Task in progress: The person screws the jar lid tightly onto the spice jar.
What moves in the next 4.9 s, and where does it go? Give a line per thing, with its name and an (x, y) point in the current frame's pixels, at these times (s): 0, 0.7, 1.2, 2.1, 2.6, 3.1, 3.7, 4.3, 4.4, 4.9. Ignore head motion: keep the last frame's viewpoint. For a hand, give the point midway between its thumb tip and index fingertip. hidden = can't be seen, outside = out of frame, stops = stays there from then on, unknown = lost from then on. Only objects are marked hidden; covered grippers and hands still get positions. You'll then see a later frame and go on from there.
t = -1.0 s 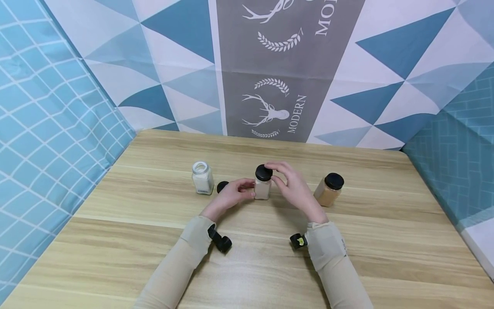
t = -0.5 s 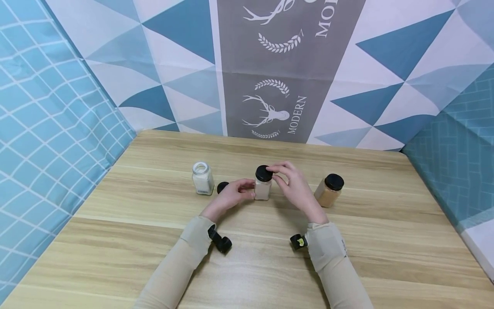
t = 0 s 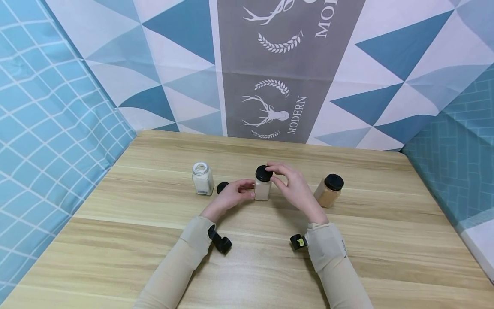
right hand: (264, 174) (265, 173) (263, 173) (260, 175) (258, 175) (264, 175) (264, 175) (266, 170) (266, 169) (271, 167)

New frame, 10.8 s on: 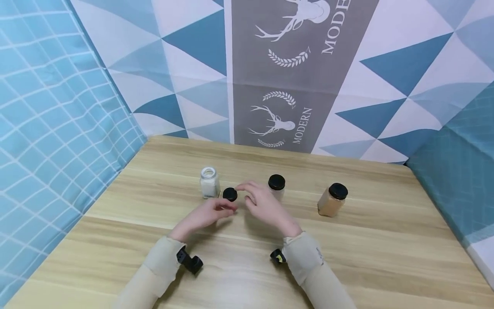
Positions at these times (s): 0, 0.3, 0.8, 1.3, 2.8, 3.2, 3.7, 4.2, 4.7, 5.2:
black jar lid: (230, 194) (230, 194) (229, 195) (228, 196) (217, 169) (210, 171) stops
left hand: (231, 212) (206, 210) (196, 189) (199, 189) unknown
right hand: (236, 193) (228, 193) (220, 192) (221, 196) (210, 169) (204, 171) (202, 172) (203, 171) (205, 172) (210, 171)

